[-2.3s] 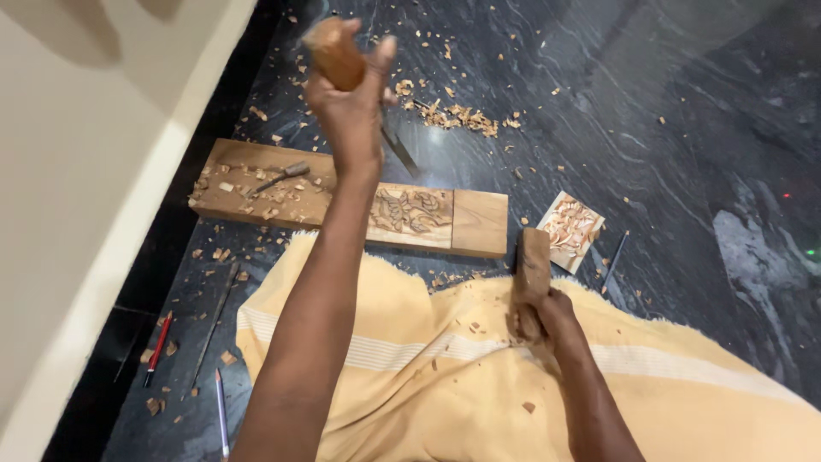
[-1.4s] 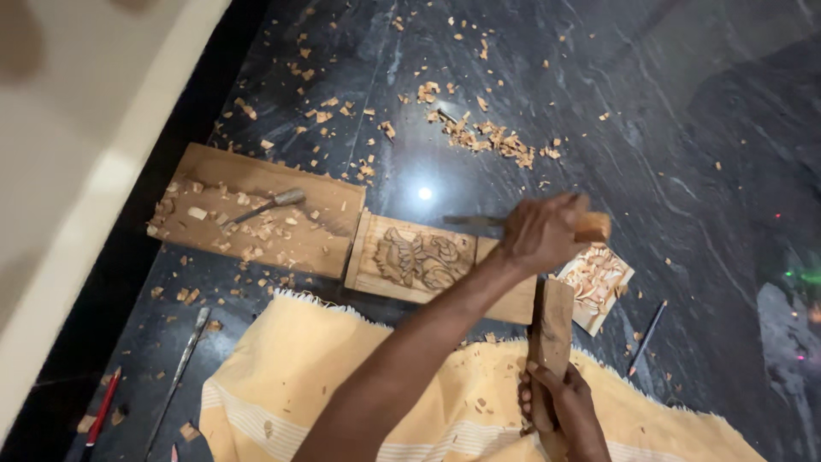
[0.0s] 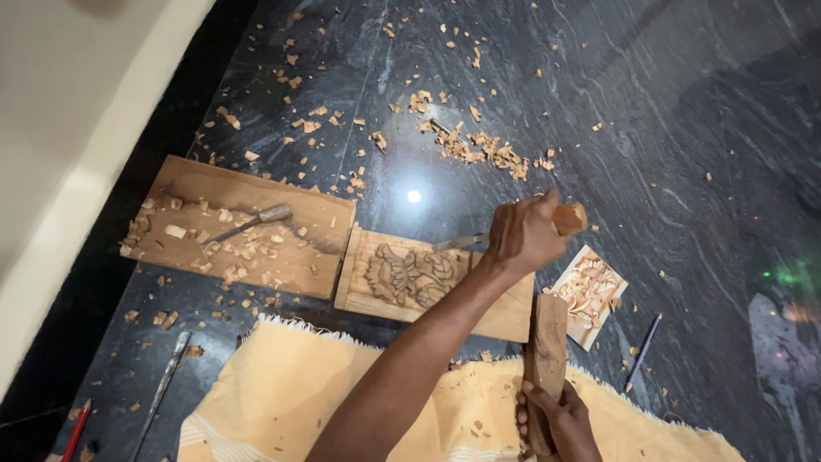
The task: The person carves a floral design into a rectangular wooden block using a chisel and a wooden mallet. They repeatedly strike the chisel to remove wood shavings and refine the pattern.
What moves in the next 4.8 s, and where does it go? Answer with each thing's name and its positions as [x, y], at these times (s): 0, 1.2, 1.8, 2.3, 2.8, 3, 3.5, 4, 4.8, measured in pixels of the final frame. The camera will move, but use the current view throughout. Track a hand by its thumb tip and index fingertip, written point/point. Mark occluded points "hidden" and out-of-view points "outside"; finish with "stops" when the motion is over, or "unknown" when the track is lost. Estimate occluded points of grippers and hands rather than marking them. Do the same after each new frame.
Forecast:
wooden-handled chisel: [516, 231] [507, 233] [508, 233] [502, 237] [501, 245] [497, 251] [498, 240] [514, 251] [499, 265]
wooden block mallet: [546, 370] [621, 232] [687, 241] [651, 241] [622, 253] [592, 251] [593, 233] [675, 316] [759, 388]
left hand: [570, 234]/[555, 209] [546, 227]/[544, 210] [543, 228]/[544, 215] [540, 234]/[541, 215] [537, 238]/[539, 220] [536, 237]/[543, 222] [532, 224]/[527, 214] [566, 247]/[557, 237] [557, 263]/[535, 254]
right hand: [528, 386]/[534, 383] [601, 270]/[627, 252] [610, 269]/[614, 274] [629, 262]/[631, 258] [591, 287]/[609, 271] [592, 281]/[602, 281] [585, 263]/[606, 247] [610, 350]/[640, 345] [706, 340]/[723, 349]

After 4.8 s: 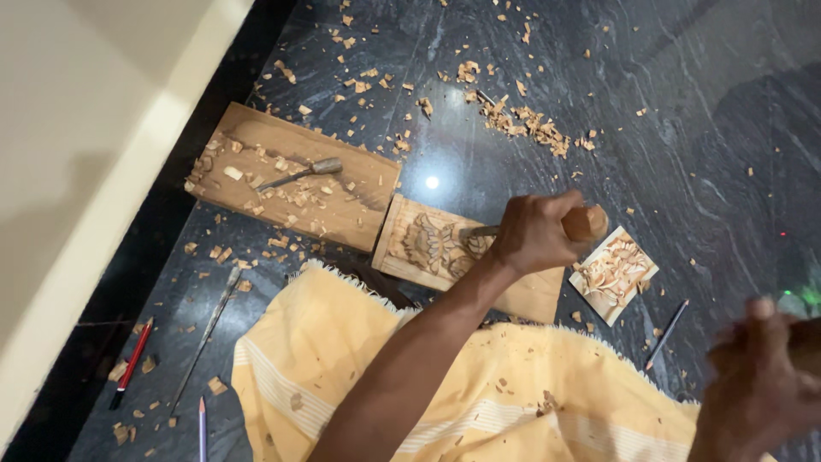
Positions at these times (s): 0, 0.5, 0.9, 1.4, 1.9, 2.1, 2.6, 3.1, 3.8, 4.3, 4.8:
wooden-handled chisel: [536, 227] [531, 233] [528, 234] [538, 231] [534, 225] [533, 229] [523, 234] [543, 232] [528, 203] [524, 206] [533, 197]
wooden block mallet: [782, 352] [633, 256] [731, 280] [675, 300] [713, 307] [783, 348] [639, 263] [659, 301] [767, 312] [630, 204] [723, 253]
left hand: [595, 229]/[574, 219] [579, 237]/[572, 226] [569, 243]/[570, 230] [569, 251]/[579, 240] [590, 225]/[574, 213] [581, 231]/[574, 219] [568, 240]/[569, 227] [579, 253]/[583, 235] [582, 200]/[571, 177] [565, 200]/[566, 176] [595, 193]/[581, 173]
right hand: [737, 306]/[751, 316] [609, 299]/[643, 278] [633, 303]/[650, 307] [608, 325]/[637, 326] [631, 334]/[665, 330] [722, 311]/[738, 330] [612, 304]/[634, 298] [595, 320]/[622, 321] [700, 295]/[731, 302] [637, 246]/[662, 235] [638, 280]/[668, 283]

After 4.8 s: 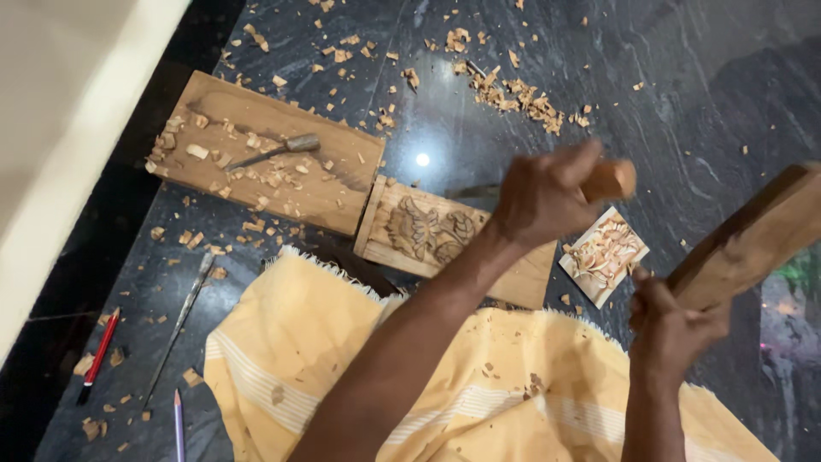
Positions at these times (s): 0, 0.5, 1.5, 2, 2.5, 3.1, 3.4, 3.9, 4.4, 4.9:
wooden-handled chisel: [541, 186] [533, 212] [522, 219] [530, 214] [528, 213] [524, 211] [526, 205] [528, 185] [523, 169] [511, 165]
wooden block mallet: [736, 250] [763, 347] [631, 259] [744, 314] [779, 351] [732, 278] [760, 327] [670, 162] [751, 125] [677, 72]
left hand: [608, 184]/[595, 162] [596, 212]/[575, 200] [576, 226]/[576, 200] [582, 213]/[579, 196] [590, 211]/[568, 201] [590, 209]/[562, 201] [583, 198]/[563, 184] [563, 166]/[566, 150] [562, 151]/[552, 125] [545, 138]/[530, 112]
right hand: [644, 275]/[675, 278] [682, 345]/[728, 355] [596, 298]/[635, 275] [654, 341]/[695, 337] [697, 339]/[722, 346] [630, 306]/[682, 305] [675, 323]/[708, 331] [662, 221]/[689, 210] [682, 167]/[694, 153] [622, 151]/[659, 120]

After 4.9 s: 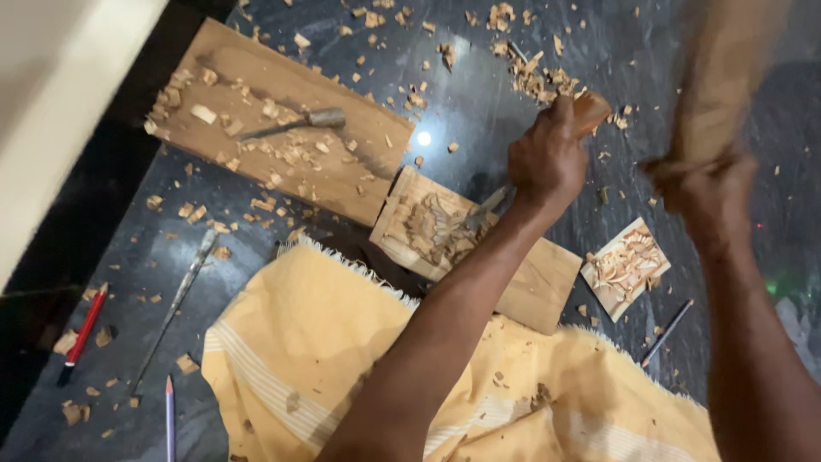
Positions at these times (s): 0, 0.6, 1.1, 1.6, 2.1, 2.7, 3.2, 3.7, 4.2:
wooden-handled chisel: [539, 162] [611, 212] [561, 206] [551, 221] [545, 237] [543, 236] [550, 215] [555, 208] [555, 204]
wooden block mallet: [721, 83] [765, 244] [746, 365] [798, 445] [729, 304] [634, 295] [764, 339] [700, 242] [747, 274]
left hand: [577, 137]/[566, 109] [687, 200]/[672, 172] [611, 217]/[616, 189] [606, 231]/[605, 201] [603, 247]/[590, 236] [583, 249]/[588, 240] [611, 221]/[600, 208] [616, 211]/[609, 190] [601, 210]/[606, 196]
right hand: [653, 159]/[693, 131] [672, 289]/[693, 297] [658, 374]/[675, 382] [793, 410]/[767, 423] [632, 320]/[668, 312] [592, 329]/[617, 321] [672, 359]/[719, 352] [662, 289]/[702, 285] [650, 284]/[689, 276]

